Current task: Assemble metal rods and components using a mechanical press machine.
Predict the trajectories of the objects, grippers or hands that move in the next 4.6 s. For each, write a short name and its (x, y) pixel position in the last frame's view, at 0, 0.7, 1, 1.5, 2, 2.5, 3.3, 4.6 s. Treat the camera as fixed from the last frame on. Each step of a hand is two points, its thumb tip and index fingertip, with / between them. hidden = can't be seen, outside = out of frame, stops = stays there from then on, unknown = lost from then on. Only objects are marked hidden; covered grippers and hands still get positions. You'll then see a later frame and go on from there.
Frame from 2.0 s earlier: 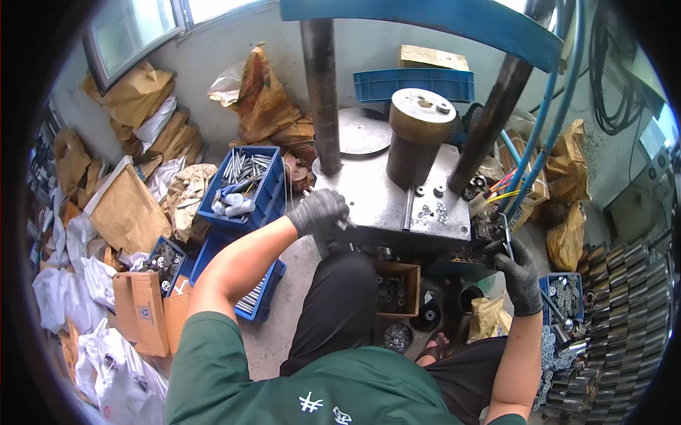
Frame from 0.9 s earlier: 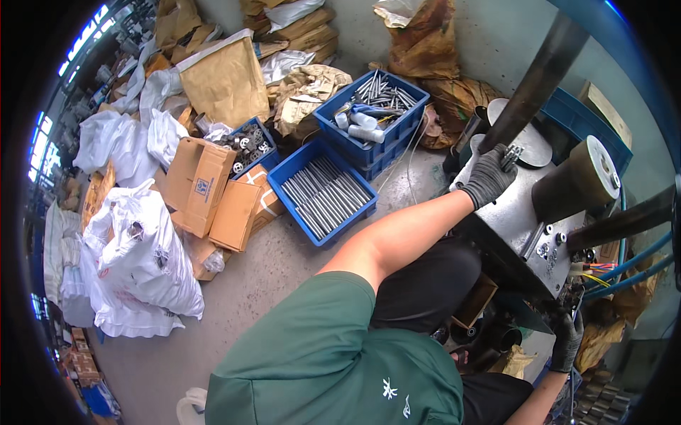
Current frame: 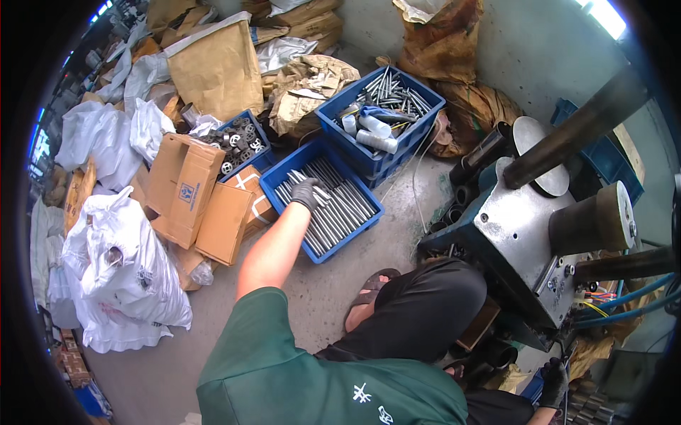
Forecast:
bunch of steel rods: (310, 188) (325, 186) (297, 191) hidden hidden hidden hidden hidden
metal pliers: (565, 359) (563, 356) (562, 354) (561, 351) (564, 313) (571, 294) (567, 291) (563, 308)
left hand: (317, 178)/(319, 179) (310, 181)/(304, 182) (298, 189)/(292, 187) (292, 182)/(289, 174) (417, 178)/(425, 162) (527, 303)/(549, 293) (537, 310)/(561, 290) (529, 208)/(526, 198)
right hand: (559, 364)/(561, 356) (558, 365)/(560, 359) (557, 362)/(559, 360) (551, 365)/(565, 346) (558, 320)/(571, 314) (565, 294)/(569, 292) (558, 298)/(564, 291) (432, 390)/(436, 385)

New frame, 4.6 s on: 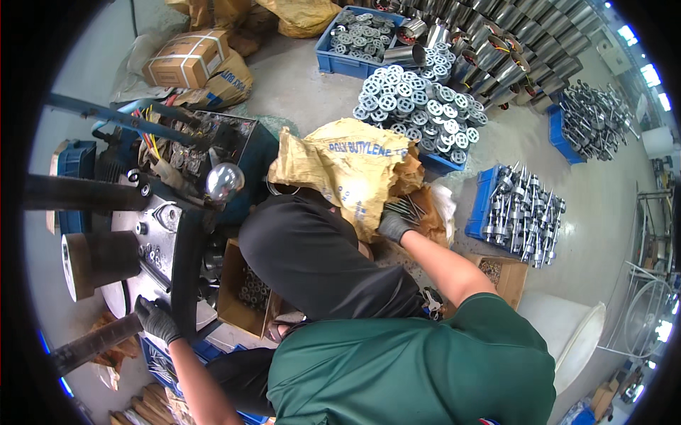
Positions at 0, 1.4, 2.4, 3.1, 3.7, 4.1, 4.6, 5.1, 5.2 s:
bunch of steel rods: hidden hidden hidden (423, 216) (207, 305) (109, 309) (129, 309) (139, 299) (126, 282)
left hand: (136, 315)/(135, 312) (141, 318)/(138, 316) (139, 305)/(136, 307) (144, 312)/(140, 308) (127, 325)/(125, 315) (112, 351)/(108, 328) (118, 331)/(111, 314) (135, 314)/(131, 305) (124, 295)/(120, 285)
right hand: (358, 229)/(354, 223) (369, 220)/(372, 214) (365, 214)/(371, 210) (423, 224)/(424, 220) (238, 342)/(198, 299) (112, 318)/(98, 304) (138, 312)/(133, 303) (152, 307)/(149, 303) (126, 291)/(130, 286)

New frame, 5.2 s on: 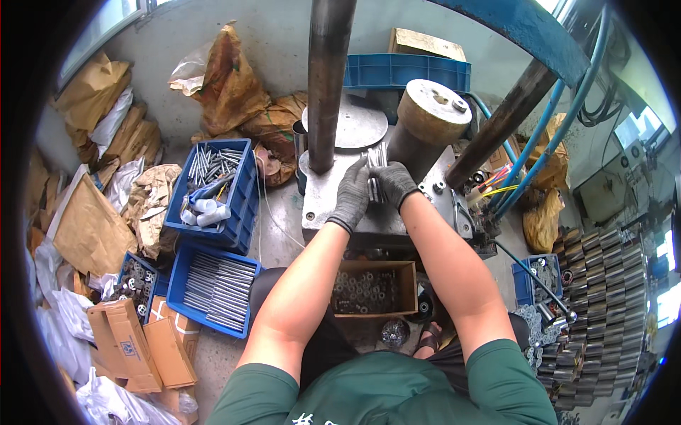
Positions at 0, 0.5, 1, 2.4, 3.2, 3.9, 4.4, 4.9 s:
bunch of steel rods: (377, 173) (358, 187) stops
bunch of steel rods: hidden hidden hidden hidden hidden hidden (455, 370) (473, 375)
left hand: (363, 169)/(364, 160) (350, 184)/(344, 172) (319, 177)/(314, 164) (332, 183)/(326, 171) (321, 179)/(313, 166) (320, 178)/(312, 166) (335, 184)/(327, 172) (319, 182)/(312, 168)
right hand: (367, 172)/(370, 177) (402, 200)/(396, 191) (502, 362)/(498, 359) (434, 383)/(433, 382) (430, 348)/(427, 350) (429, 349)/(427, 351) (454, 385)/(457, 383) (434, 384)/(437, 384)

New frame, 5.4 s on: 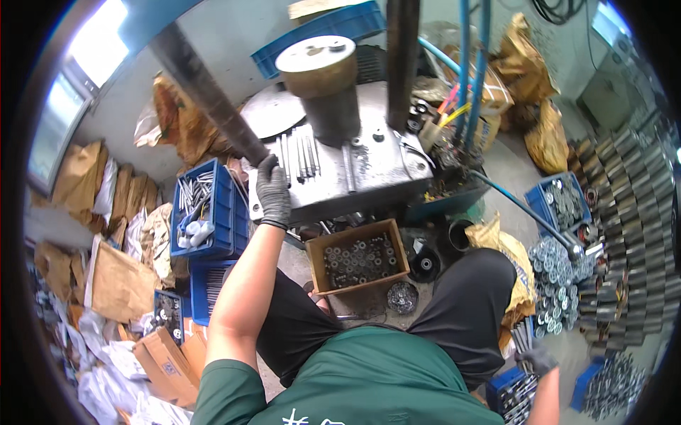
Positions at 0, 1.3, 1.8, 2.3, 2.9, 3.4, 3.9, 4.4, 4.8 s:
yellow woven sack: (511, 268) (511, 268) (511, 268) (483, 276) (525, 293) (499, 278) (536, 288) stops
bunch of steel rods: (524, 344) (401, 209) stops
single steel rod: hidden hidden hidden hidden hidden hidden hidden (474, 328) (535, 324)
left hand: (277, 168)/(274, 156) (294, 156)/(291, 152) (262, 163)/(262, 156) (248, 158)/(248, 152) (256, 155)/(256, 148) (259, 155)/(260, 147) (218, 156)/(218, 148) (260, 159)/(260, 151) (509, 291)/(509, 253)
right hand: (519, 357)/(518, 344) (353, 180)/(331, 167) (523, 316)/(525, 308) (449, 291)/(453, 283) (455, 303)/(459, 296) (428, 297)/(429, 295) (426, 301)/(426, 302) (486, 324)/(483, 326) (525, 338)/(520, 334)

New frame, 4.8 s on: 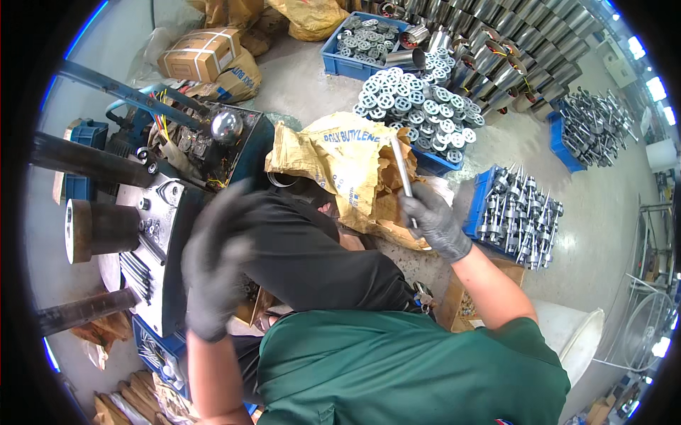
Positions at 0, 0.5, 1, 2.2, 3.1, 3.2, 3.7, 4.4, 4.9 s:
metal pliers: (169, 193) (169, 193) (169, 193) (169, 193) (169, 193) (169, 193) (169, 193) (169, 193) (139, 208)
yellow woven sack: (354, 172) (363, 178) (366, 184) (524, 98) (551, 158) (521, 134) stops
single steel rod: (403, 175) (310, 157) (295, 161) (304, 148) (320, 145) (346, 134) (315, 149) (148, 264) (123, 273)
left hand: (241, 240)/(233, 194) (327, 171)/(337, 156) (318, 164)/(321, 155) (336, 148)/(336, 139) (349, 150)/(349, 143) (356, 149)/(357, 140) (331, 199)/(339, 129) (148, 267)/(130, 249) (122, 270)/(123, 258)
right hand: (406, 200)/(401, 199) (408, 189)/(411, 162) (398, 170)/(398, 155) (559, 146)/(561, 135) (552, 181)/(547, 181) (545, 182)/(543, 180) (439, 190)/(434, 177) (178, 205)/(174, 200) (166, 195)/(163, 180)

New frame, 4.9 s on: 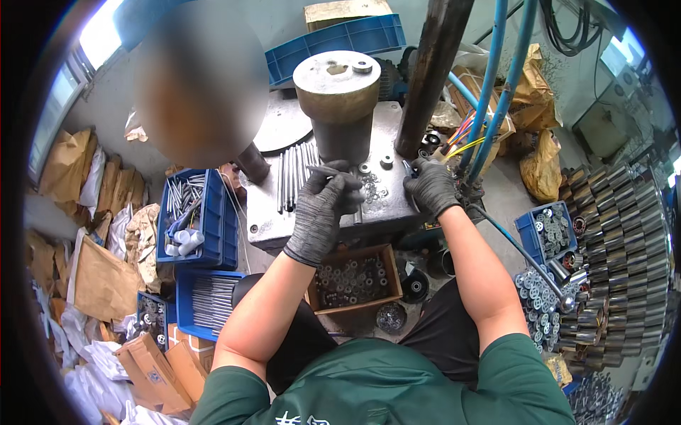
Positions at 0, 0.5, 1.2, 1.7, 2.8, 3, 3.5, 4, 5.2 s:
metal pliers: (412, 171) (429, 188) (404, 223) (421, 208) (399, 216) (399, 216) (432, 194) (434, 216) (404, 223)
single steel rod: (332, 175) (321, 168) (334, 177) (380, 196) (350, 191) (352, 190) (378, 191) (391, 208) (358, 187)
left hand: (342, 177)/(346, 166) (324, 169)/(335, 161) (339, 179)/(348, 175) (391, 212)/(393, 212) (365, 203)/(362, 202) (366, 202)/(366, 203) (366, 204)/(368, 196) (373, 210)/(378, 204) (343, 193)/(364, 182)
right hand: (410, 180)/(417, 167) (422, 198)/(419, 186) (397, 218)/(397, 214) (400, 214)/(407, 190) (415, 230)/(401, 203) (418, 225)/(403, 202) (432, 211)/(432, 183) (440, 236)/(426, 209) (410, 236)/(401, 221)

